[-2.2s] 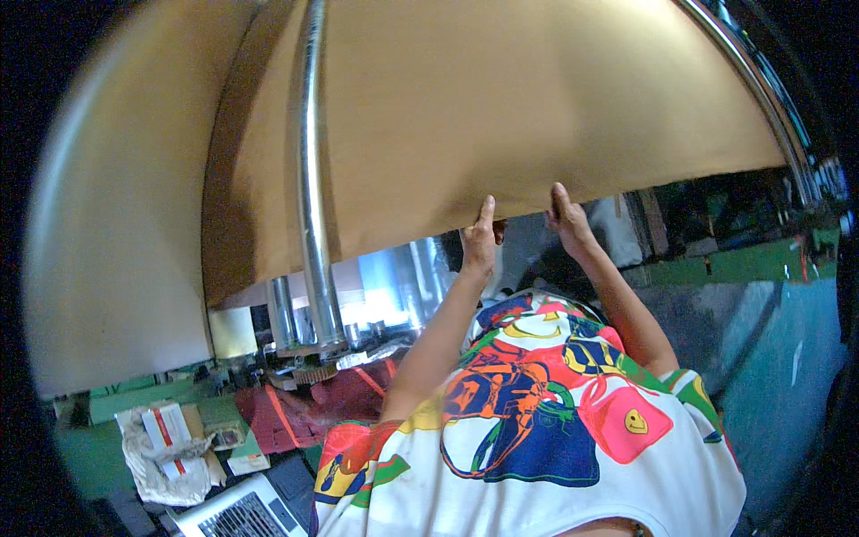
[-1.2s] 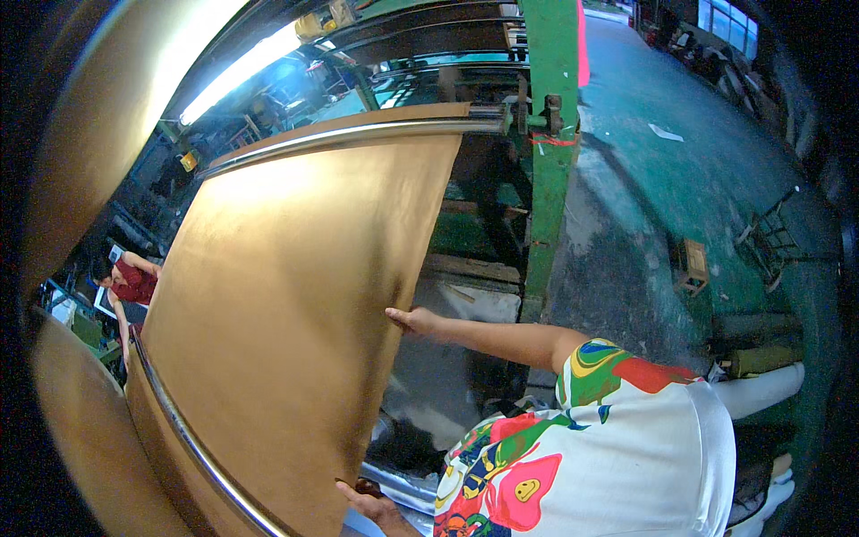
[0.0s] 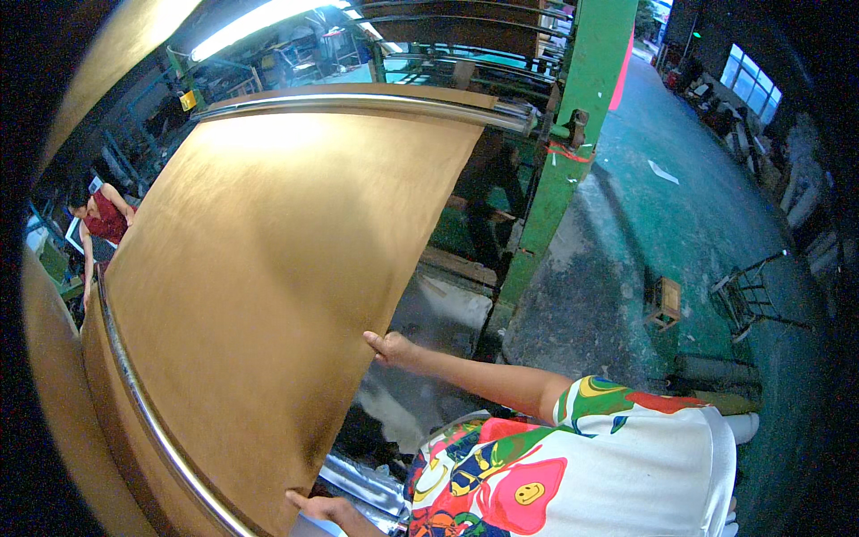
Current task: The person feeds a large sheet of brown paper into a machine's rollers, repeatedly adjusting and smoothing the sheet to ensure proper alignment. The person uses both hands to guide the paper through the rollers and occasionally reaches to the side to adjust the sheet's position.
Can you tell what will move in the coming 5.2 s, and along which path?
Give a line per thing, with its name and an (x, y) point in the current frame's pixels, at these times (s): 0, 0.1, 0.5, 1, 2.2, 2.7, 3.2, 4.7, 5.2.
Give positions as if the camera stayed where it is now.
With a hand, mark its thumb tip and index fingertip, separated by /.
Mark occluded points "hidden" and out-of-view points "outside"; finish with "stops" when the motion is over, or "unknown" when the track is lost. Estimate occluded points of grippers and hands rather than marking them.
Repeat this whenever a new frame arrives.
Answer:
large brown paper sheet: (262, 275) (263, 275) (264, 277) (218, 359) (214, 406) (219, 400) (231, 382) (271, 402) (302, 413)
left hand: (291, 490)/(285, 483) (296, 479)/(286, 470) (296, 461)/(299, 445) (307, 465)/(312, 459) (286, 496)/(298, 487) (291, 503)/(296, 492) (288, 517)/(299, 510) outside outside
right hand: (365, 333)/(377, 357) (363, 335)/(376, 359) (359, 342)/(366, 367) (360, 349)/(376, 366) (385, 288)/(377, 291) (389, 298)/(385, 301) (376, 331)/(382, 340) (328, 380)/(342, 394) (321, 394)/(337, 407)

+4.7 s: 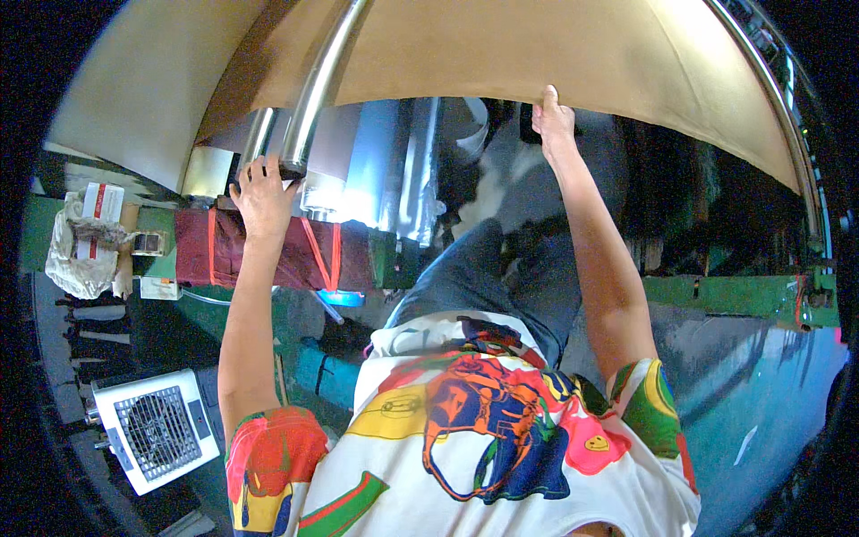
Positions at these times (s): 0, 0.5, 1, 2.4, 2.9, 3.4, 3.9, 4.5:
large brown paper sheet: (497, 40) (501, 72) (539, 78) (493, 32) (466, 24) (477, 13) outside (445, 40)
left hand: (291, 185)/(274, 157) (292, 181)/(273, 158) (298, 178)/(277, 156) (283, 168)/(275, 153) (281, 172)/(273, 155) (329, 177)/(305, 145) (411, 71)/(431, 85) (383, 86)/(404, 95)
right hand: (549, 88)/(541, 105) (531, 85)/(526, 104) (519, 77)/(515, 98) (466, 71)/(467, 90) (551, 73)/(548, 79) (621, 94)/(615, 107) (601, 88)/(594, 103) (578, 96)/(569, 105)

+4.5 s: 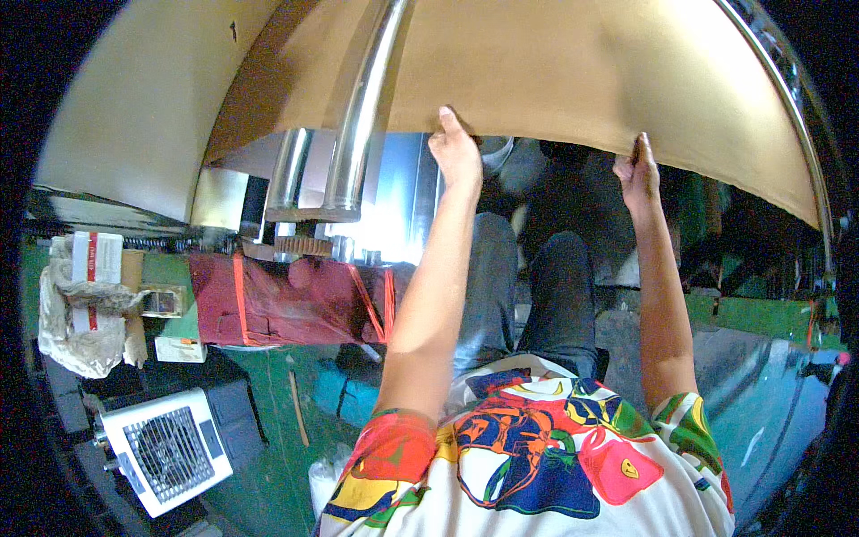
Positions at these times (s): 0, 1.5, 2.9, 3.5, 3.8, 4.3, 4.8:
large brown paper sheet: (510, 60) (487, 50) (590, 16) outside outside outside outside
left hand: (441, 110)/(461, 120) (519, 83)/(540, 100) (443, 93)/(462, 112) (427, 104)/(443, 117) (411, 108)/(424, 120) (388, 114)/(401, 122) (385, 121)/(396, 133)
right hand: (641, 135)/(632, 145) (580, 272)/(578, 274) (633, 383)/(624, 390) (657, 236)/(648, 252) (671, 172)/(676, 172) (692, 161)/(695, 152) (692, 147)/(697, 145)

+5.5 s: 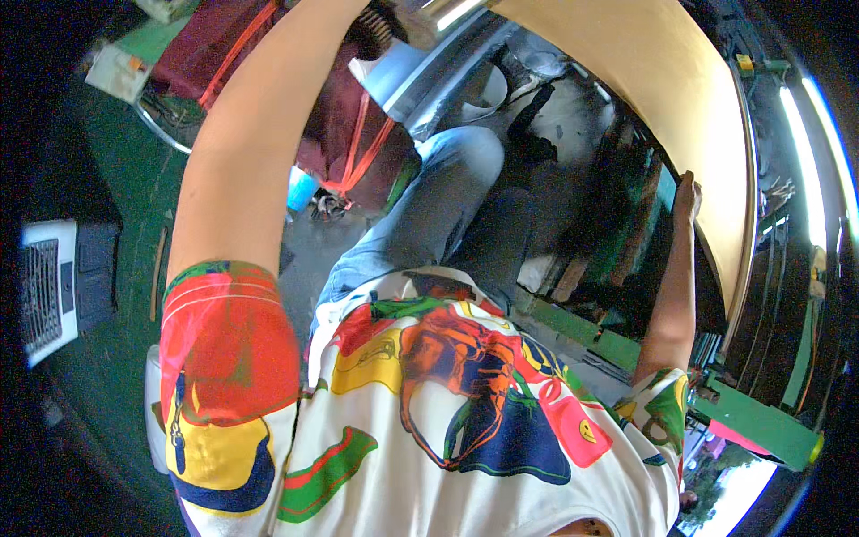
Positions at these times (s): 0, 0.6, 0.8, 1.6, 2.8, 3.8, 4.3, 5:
large brown paper sheet: (644, 74) (636, 53) (631, 28) (636, 49) (625, 22) (671, 38) (671, 49) (669, 50)
right hand: (686, 173)/(683, 181) (677, 160)/(675, 175) (670, 155)/(668, 168) (651, 131)/(647, 144) (628, 99)/(625, 121) (584, 73)/(589, 93) (572, 82)/(577, 78) (654, 173)/(653, 174)

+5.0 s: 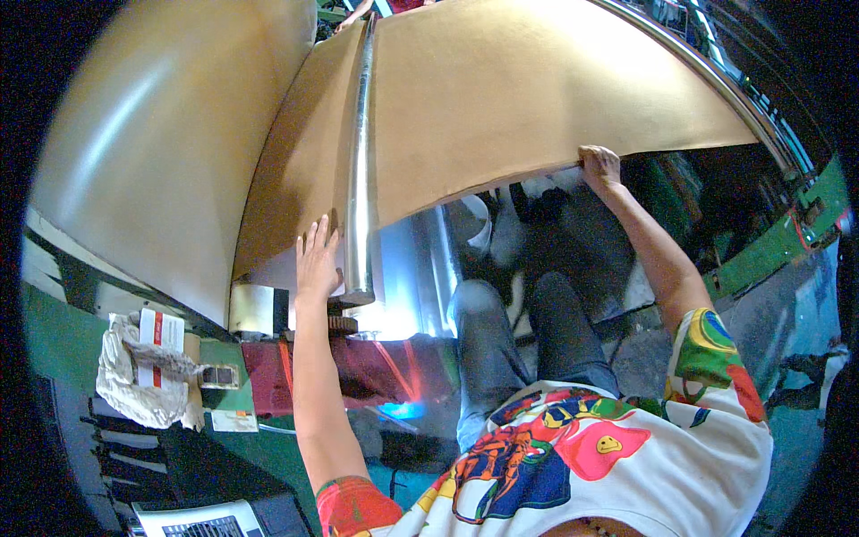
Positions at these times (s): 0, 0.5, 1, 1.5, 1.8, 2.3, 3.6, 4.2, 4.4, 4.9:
large brown paper sheet: (463, 94) (481, 91) (451, 108) (460, 97) (465, 88) (462, 88) (452, 102) (452, 97) (460, 93) (466, 86)
left hand: (329, 266)/(336, 228) (328, 256)/(340, 223) (313, 241)/(297, 230) (296, 221)/(301, 221) (283, 234)/(288, 235) (283, 233)/(292, 236) (295, 224)/(299, 227) (295, 226)/(302, 225) (291, 230)/(300, 230) (284, 235)/(294, 236)
right hand: (585, 159)/(586, 159) (579, 152)/(572, 143) (566, 158)/(559, 149) (558, 161)/(551, 153) (542, 173)/(535, 167) (520, 178)/(514, 174) (489, 190)/(484, 186) (574, 146)/(573, 142) (587, 152)/(588, 153) (573, 161)/(573, 158)

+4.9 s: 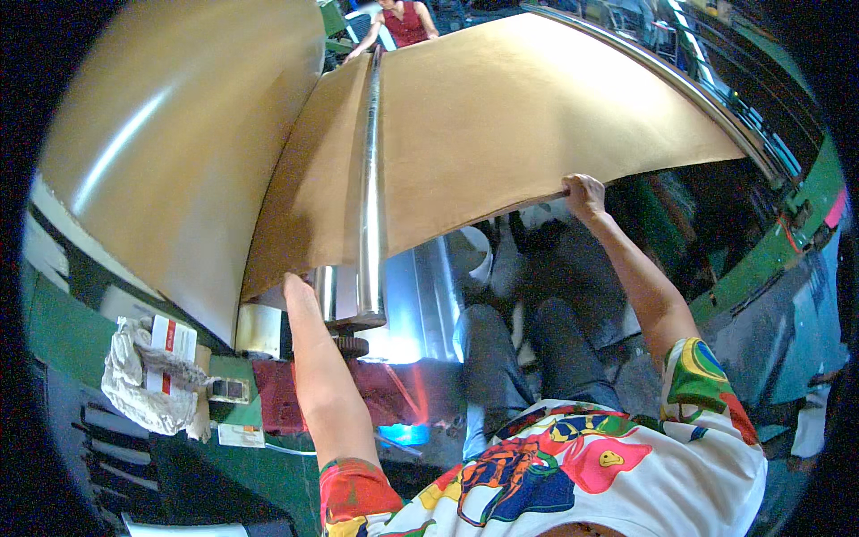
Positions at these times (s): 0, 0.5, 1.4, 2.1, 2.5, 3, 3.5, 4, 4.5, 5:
large brown paper sheet: (470, 121) (455, 133) (485, 139) (464, 138) (449, 149) (445, 146) (445, 145) (444, 139) (434, 147) (445, 140)
left hand: (293, 261)/(302, 262) (295, 256)/(300, 254) (342, 249)/(326, 239) (276, 276)/(285, 275) (301, 256)/(305, 255) (289, 263)/(294, 261) (283, 269)/(289, 269) (286, 260)/(291, 263) (287, 267)/(289, 267) (298, 257)/(301, 257)
right hand: (570, 190)/(570, 188) (562, 193)/(558, 187) (563, 216)/(577, 218) (597, 186)/(599, 180) (604, 179)/(605, 176) (591, 171)/(601, 179) (574, 173)/(584, 184) (560, 177)/(572, 189) (534, 185)/(547, 195) (530, 188)/(542, 199)

